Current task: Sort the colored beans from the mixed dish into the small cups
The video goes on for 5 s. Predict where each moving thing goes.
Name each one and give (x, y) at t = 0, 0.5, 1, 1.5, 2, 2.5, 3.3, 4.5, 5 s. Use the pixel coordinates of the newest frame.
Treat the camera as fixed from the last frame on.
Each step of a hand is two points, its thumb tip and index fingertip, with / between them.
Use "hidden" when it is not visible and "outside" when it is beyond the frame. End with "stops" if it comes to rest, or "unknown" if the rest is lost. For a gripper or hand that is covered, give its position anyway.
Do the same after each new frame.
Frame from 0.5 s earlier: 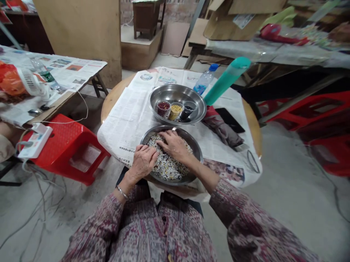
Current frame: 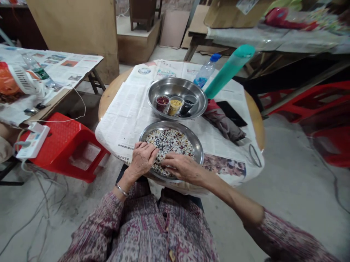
left hand: (158, 149)/(156, 156) (157, 149)/(157, 151) (154, 149)/(156, 150) (153, 147)/(154, 148) (151, 147)/(152, 139) (151, 146)/(152, 140) (154, 148)/(157, 143) (152, 155)/(158, 153) (164, 149)/(171, 142)
right hand: (167, 166)/(163, 168) (159, 148)/(157, 144) (164, 149)/(161, 148) (161, 161)/(155, 159) (154, 148)/(151, 145) (166, 142)/(163, 138) (188, 144)/(182, 139) (182, 158)/(177, 151) (172, 149)/(167, 150)

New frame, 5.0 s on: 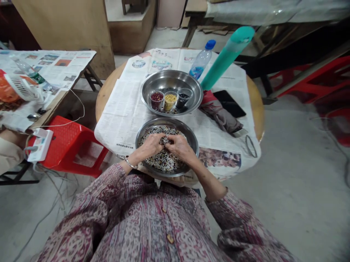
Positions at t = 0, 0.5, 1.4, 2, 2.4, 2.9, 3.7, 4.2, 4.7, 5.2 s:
left hand: (160, 146)/(167, 138) (153, 151)/(157, 153) (163, 147)/(167, 145) (149, 159)/(151, 157) (158, 144)/(164, 144) (183, 150)/(186, 142) (167, 163)/(170, 158) (166, 144)/(167, 136) (175, 156)/(176, 157) (157, 155)/(158, 143)
right hand: (167, 145)/(163, 146) (167, 165)/(161, 167) (171, 147)/(167, 146) (167, 163)/(164, 163) (175, 148)/(169, 144) (191, 150)/(181, 144) (185, 147)/(177, 143) (188, 148)/(179, 143) stops

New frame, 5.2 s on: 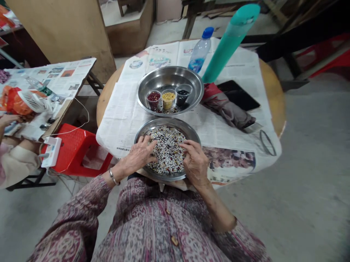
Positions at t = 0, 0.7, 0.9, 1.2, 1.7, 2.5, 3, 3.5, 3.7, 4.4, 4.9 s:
left hand: (157, 157)/(157, 145) (160, 145)/(164, 146) (157, 144)/(157, 135) (169, 149)/(172, 146) (179, 147)/(181, 143) (171, 151)/(177, 146) (172, 154)/(176, 155) (152, 152)/(155, 152) (148, 154)/(153, 153) stops
right hand: (189, 153)/(178, 146) (190, 151)/(180, 146) (189, 150)/(180, 146) (190, 150)/(181, 145) (192, 149)/(184, 142) (190, 149)/(183, 142) (190, 149)/(183, 143) (184, 149)/(178, 145) (175, 147)/(169, 145) (161, 169)/(156, 168) (174, 150)/(173, 148)

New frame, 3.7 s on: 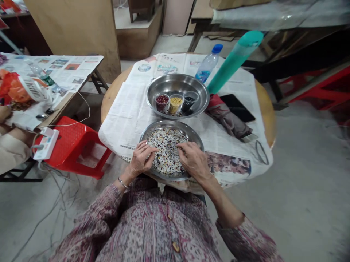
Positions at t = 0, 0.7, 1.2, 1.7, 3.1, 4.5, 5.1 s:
pinch of yellow beans: hidden hidden hidden (164, 150) (176, 100) hidden hidden
right hand: (180, 148)/(175, 146) (165, 168)/(160, 168) (179, 151)/(177, 149) (166, 153)/(161, 153) (176, 99)/(173, 99) (176, 139)/(174, 136) (157, 136)/(156, 133)

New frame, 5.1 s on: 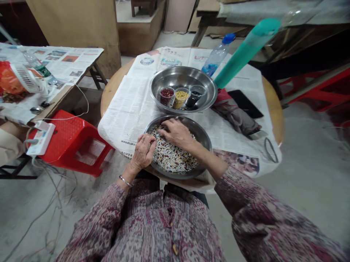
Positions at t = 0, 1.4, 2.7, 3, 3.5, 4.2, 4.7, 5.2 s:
right hand: (160, 131)/(159, 128) (170, 147)/(168, 151) (165, 155)/(160, 158) (179, 142)/(176, 136) (183, 161)/(179, 166) (177, 141)/(175, 137) (160, 148)/(157, 146) (169, 145)/(165, 144)

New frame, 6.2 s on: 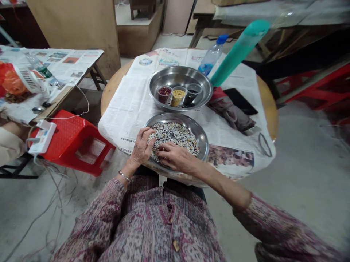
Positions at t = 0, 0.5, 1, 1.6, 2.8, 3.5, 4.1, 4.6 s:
pinch of black beans: hidden hidden (168, 137) (194, 88) (194, 91) hidden hidden hidden
left hand: (154, 139)/(157, 133) (154, 139)/(158, 134) (155, 140)/(160, 140) (154, 140)/(159, 141) (154, 141)/(159, 142) (155, 141)/(159, 142) (157, 143)/(159, 143) (160, 151)/(164, 148)
right hand: (162, 157)/(158, 157) (178, 147)/(177, 143) (173, 140)/(166, 140) (195, 87)/(195, 88) (196, 87)/(192, 89) (183, 108)/(182, 111) (176, 140)/(173, 141) (182, 150)/(174, 146)

